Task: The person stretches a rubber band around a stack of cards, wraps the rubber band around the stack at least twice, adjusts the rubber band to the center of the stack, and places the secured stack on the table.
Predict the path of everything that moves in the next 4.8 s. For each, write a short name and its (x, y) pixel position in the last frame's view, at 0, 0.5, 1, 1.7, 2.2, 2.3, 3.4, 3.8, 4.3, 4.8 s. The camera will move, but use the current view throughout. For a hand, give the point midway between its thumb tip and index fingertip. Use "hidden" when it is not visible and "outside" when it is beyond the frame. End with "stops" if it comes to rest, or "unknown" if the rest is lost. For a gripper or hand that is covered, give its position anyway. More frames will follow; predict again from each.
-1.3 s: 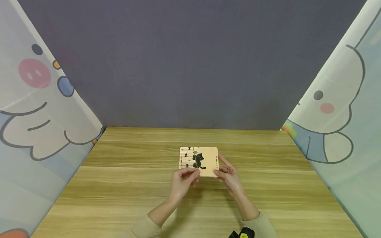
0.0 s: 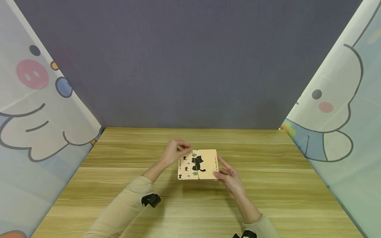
stack of cards with black cat print: (198, 164) (198, 164) (196, 167) (197, 165) (197, 164) (198, 164) (204, 158) (203, 157) (200, 154) (199, 154)
thin yellow-green rubber band: (195, 164) (195, 164) (195, 167) (196, 165) (197, 164) (198, 164) (204, 158) (203, 157) (200, 154) (199, 154)
left hand: (190, 151) (192, 154) (194, 155) (195, 154) (196, 152) (195, 150) (184, 158) (184, 161) (184, 158) (185, 156)
right hand: (216, 167) (217, 168) (214, 169) (215, 168) (216, 168) (217, 168) (223, 162) (221, 160) (217, 157) (214, 156)

